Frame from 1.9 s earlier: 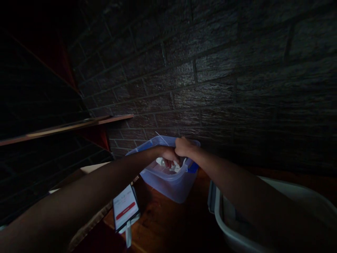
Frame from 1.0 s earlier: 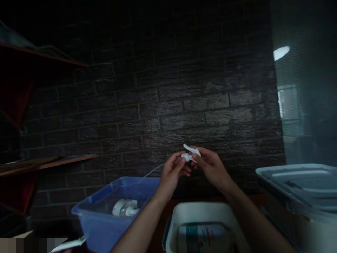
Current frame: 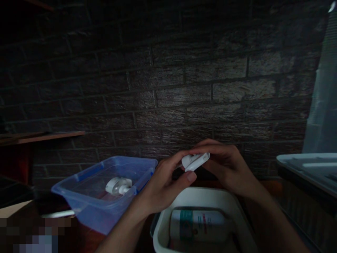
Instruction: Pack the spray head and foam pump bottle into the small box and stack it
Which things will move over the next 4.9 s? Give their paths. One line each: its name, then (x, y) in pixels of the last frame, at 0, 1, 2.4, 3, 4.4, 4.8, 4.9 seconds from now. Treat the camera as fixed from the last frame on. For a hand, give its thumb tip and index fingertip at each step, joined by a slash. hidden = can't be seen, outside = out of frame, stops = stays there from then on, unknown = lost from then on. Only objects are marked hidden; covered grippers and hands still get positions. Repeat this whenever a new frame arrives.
white trigger spray head with tube: (195, 162) (190, 154) (200, 149) (192, 154) (198, 142) (201, 146) (203, 145)
left hand: (198, 175)/(200, 157) (186, 170)/(187, 149) (196, 168)/(193, 155) (182, 156)/(183, 152) (187, 158)/(188, 148) (195, 160)/(194, 153) (196, 161)/(198, 154)
right hand: (199, 160)/(189, 154) (194, 170)/(189, 140) (196, 156)/(194, 153) (192, 161)/(192, 142) (204, 142)/(201, 142) (207, 137)/(207, 147) (209, 135)/(208, 146)

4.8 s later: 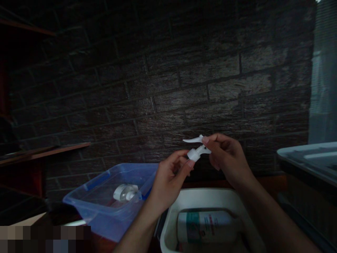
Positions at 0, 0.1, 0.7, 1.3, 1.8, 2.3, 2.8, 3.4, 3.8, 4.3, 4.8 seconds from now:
white trigger spray head with tube: (199, 147) (200, 146) (196, 152) (191, 148) (182, 159) (185, 153) (217, 131) (237, 126) (221, 128) (212, 131) (210, 131)
left hand: (194, 161)/(194, 154) (195, 162)/(197, 155) (192, 160)/(199, 159) (183, 155)/(193, 151) (182, 159)/(184, 145) (186, 159)/(184, 146) (197, 165)/(199, 162) (203, 179)/(204, 175) (183, 162)/(183, 158) (179, 156)/(178, 154) (191, 168)/(187, 166)
right hand: (202, 138)/(205, 148) (205, 136)/(205, 146) (200, 141)/(196, 148) (200, 147)/(191, 147) (193, 175)/(185, 156) (194, 160)/(190, 148) (223, 127)/(224, 139) (243, 124)/(245, 137) (224, 130)/(226, 137) (213, 134)/(215, 143) (209, 134)/(207, 140)

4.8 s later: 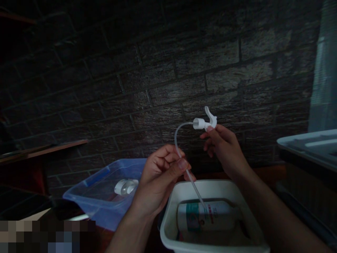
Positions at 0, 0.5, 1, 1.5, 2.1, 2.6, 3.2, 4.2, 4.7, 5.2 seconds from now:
white trigger spray head with tube: (207, 122) (208, 121) (223, 116) (220, 116) (220, 116) (234, 113) (239, 156) (240, 204) (235, 206) (231, 208)
left hand: (187, 160)/(183, 158) (184, 157)/(181, 154) (183, 148)/(182, 141) (189, 162)/(194, 154) (189, 170)/(199, 162) (183, 164)/(184, 157) (187, 187)/(189, 187) (194, 188)/(197, 189) (196, 193)/(201, 196) (196, 194)/(202, 198)
right hand: (206, 125)/(204, 132) (207, 125)/(205, 131) (224, 118)/(223, 123) (222, 119)/(221, 125) (221, 119)/(220, 126) (231, 119)/(237, 121) (236, 172)/(239, 165) (242, 211)/(235, 210) (231, 224)/(231, 218) (230, 210)/(226, 210)

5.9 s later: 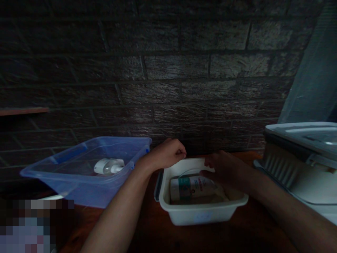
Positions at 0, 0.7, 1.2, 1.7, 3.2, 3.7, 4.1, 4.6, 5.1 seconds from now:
clear foam pump bottle: (108, 167) (108, 167) (108, 167) (108, 167) (103, 168) (125, 130) (174, 115) (203, 124) (203, 130)
left hand: (184, 156)/(188, 160) (194, 149)/(195, 153) (187, 145)/(190, 151) (181, 139)/(187, 143) (112, 146)/(110, 142) (114, 118)/(125, 117) (185, 132)/(180, 115) (195, 115)/(192, 112) (185, 118)/(190, 111)
right hand: (204, 171)/(207, 167) (193, 137)/(196, 145) (189, 143)/(192, 148) unknown

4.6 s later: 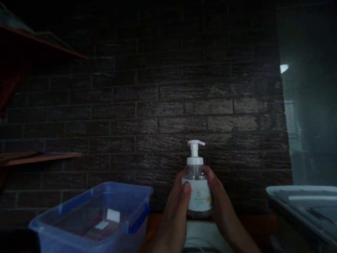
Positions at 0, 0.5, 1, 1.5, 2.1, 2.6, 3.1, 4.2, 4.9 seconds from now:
clear foam pump bottle: (197, 187) (196, 196) (195, 196) (195, 196) (195, 191) (196, 192) (195, 190) (197, 185) (196, 183)
left hand: (188, 181)/(190, 171) (180, 185)/(187, 171) (178, 185)/(187, 173) (179, 182)/(187, 172) (190, 191)/(190, 174) (210, 216)/(198, 174) (207, 212)/(196, 171) (206, 201)/(191, 168) (186, 194)/(186, 173)
right hand: (206, 171)/(193, 170) (209, 177)/(195, 173) (207, 176)/(194, 172) (208, 175)/(193, 170) (207, 171)/(191, 170) (207, 170)/(193, 172) (208, 171)/(194, 169) (210, 176)/(200, 161) (208, 175)/(198, 161)

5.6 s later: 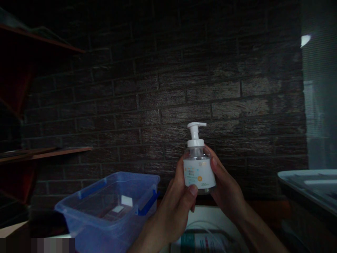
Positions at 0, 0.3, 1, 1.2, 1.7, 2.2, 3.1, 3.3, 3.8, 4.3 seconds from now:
clear foam pump bottle: (199, 169) (198, 169) (197, 169) (195, 168) (193, 169) (194, 168) (194, 164) (193, 165) (192, 164) (192, 168)
left hand: (192, 182)/(188, 158) (194, 182)/(188, 159) (210, 190)/(190, 153) (208, 188)/(192, 154) (198, 175)/(186, 153) (212, 186)/(190, 152) (209, 182)/(188, 148) (206, 181)/(191, 151) (200, 174)/(190, 150) (205, 184)/(180, 147)
right hand: (212, 156)/(199, 146) (211, 157)/(200, 146) (207, 159)/(200, 146) (205, 164)/(196, 148) (201, 168)/(198, 145) (204, 161)/(194, 152) (202, 168)/(197, 148) (203, 166)/(196, 147) (200, 168)/(198, 144) (202, 165)/(197, 146)

